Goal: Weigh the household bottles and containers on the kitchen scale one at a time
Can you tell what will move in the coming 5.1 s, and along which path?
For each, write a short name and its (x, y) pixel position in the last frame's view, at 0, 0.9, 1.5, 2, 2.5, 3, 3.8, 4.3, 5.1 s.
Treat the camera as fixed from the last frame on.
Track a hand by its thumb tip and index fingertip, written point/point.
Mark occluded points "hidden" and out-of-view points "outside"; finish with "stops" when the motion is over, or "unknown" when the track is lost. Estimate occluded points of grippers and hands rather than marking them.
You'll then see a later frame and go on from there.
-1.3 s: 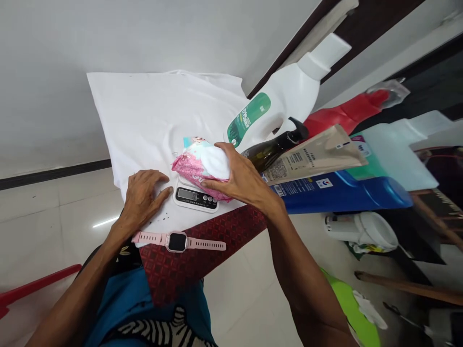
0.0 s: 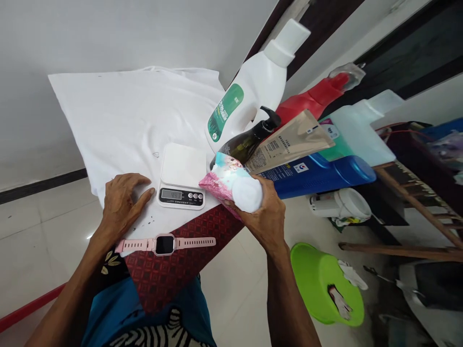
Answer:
pink wet wipes pack: (231, 186) (239, 190) (248, 189) stops
white detergent bottle: (253, 92) (253, 92) (253, 92) (253, 92) (265, 71) (254, 68) (210, 9) (237, 95) (228, 96)
left hand: (153, 188)/(150, 185) (154, 188)/(149, 184) (200, 151)/(185, 141) (248, 113)/(234, 79) (262, 117)/(262, 63) (252, 85)/(227, 89) (201, 23)/(138, 65) (225, 118)/(176, 143) (210, 127)/(177, 155)
right hand: (223, 199)/(244, 176) (249, 201)/(257, 178) (247, 181)/(250, 172) (248, 182)/(256, 172) (252, 180)/(257, 173) (254, 180)/(258, 174) (245, 182)/(250, 172) (246, 181)/(248, 172) (244, 184)/(255, 174)

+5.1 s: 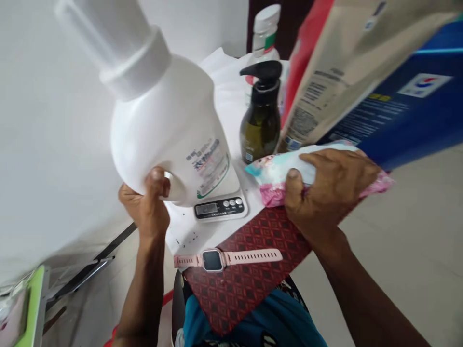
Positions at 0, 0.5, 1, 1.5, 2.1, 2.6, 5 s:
white detergent bottle: (166, 125) (118, 122) (114, 106) stops
dark green pump bottle: (260, 120) (260, 120) (260, 120) (260, 120) (210, 104) (193, 156) (146, 106)
left hand: (160, 162)/(157, 191) (116, 128)/(112, 149) (108, 103)/(110, 117) (261, 130)/(235, 96) (253, 110)/(217, 108) (222, 166)/(195, 150) unknown
right hand: (283, 174)/(296, 155) (280, 170)/(298, 153) (288, 169)/(298, 149) (290, 168)/(296, 152) (288, 168)/(291, 153) (286, 177)/(292, 159) (144, 119)/(148, 107)

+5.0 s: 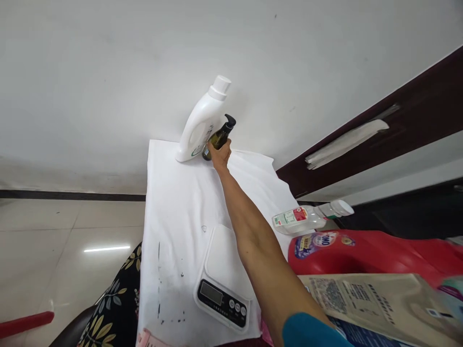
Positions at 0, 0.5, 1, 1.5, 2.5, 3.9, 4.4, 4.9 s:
pink wet wipes pack: (324, 344) (324, 344) (324, 344) outside (301, 339) (220, 170) (239, 176) (340, 247)
small clear bottle with white cap: (307, 218) (307, 218) (307, 218) (307, 218) (307, 218) (307, 218) (307, 218) (325, 208)
right hand: (208, 143)/(220, 138) (222, 150)/(230, 145) outside outside (309, 242)/(284, 243) (272, 227)/(262, 235) (272, 228)/(259, 230) (272, 230)/(259, 230)

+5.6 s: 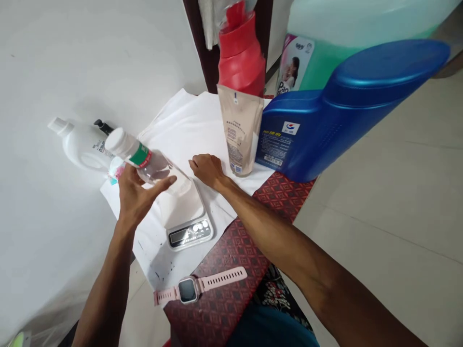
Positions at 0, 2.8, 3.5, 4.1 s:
small clear bottle with white cap: (145, 161) (129, 134) stops
beige squeeze tube: (240, 128) (182, 104) (137, 182) (146, 186)
left hand: (175, 175)/(155, 161) (236, 117)/(186, 103) (175, 197)/(140, 169) (173, 201)/(154, 192)

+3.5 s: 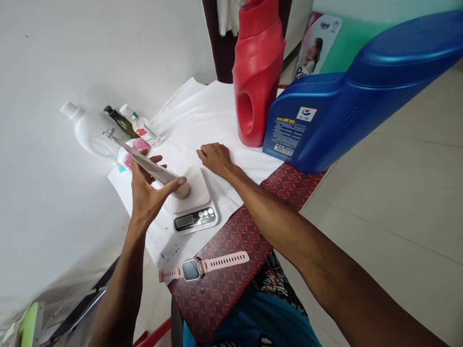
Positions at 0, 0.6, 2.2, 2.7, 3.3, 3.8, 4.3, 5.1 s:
beige squeeze tube: (148, 164) (155, 170) (108, 153) stops
red detergent bottle: (257, 72) (257, 72) (266, 51) (260, 59) (204, 30) (139, 160) (143, 164) (140, 148)
left hand: (184, 180)/(150, 153) (181, 186)/(163, 177) (274, 87)/(236, 87) (260, 93)/(246, 104) (190, 43)/(173, 106) (127, 178)/(122, 208) (119, 191)/(136, 204) (134, 161)/(133, 188)

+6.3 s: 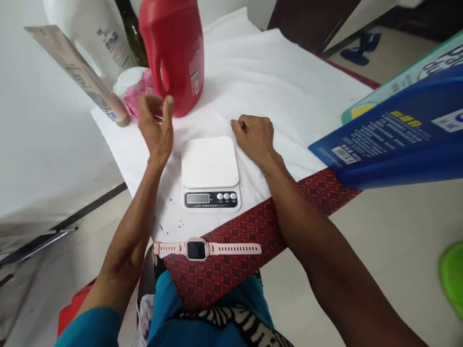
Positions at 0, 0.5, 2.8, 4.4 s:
blue motor oil bottle: (398, 135) (398, 135) (253, 134) (259, 139)
left hand: (179, 89)/(163, 108) (199, 131)/(196, 141) (189, 133)/(190, 139) (229, 240)/(235, 225)
right hand: (232, 121)/(236, 134) (274, 154)/(275, 159) (314, 179)/(299, 122) (280, 188)/(292, 143)

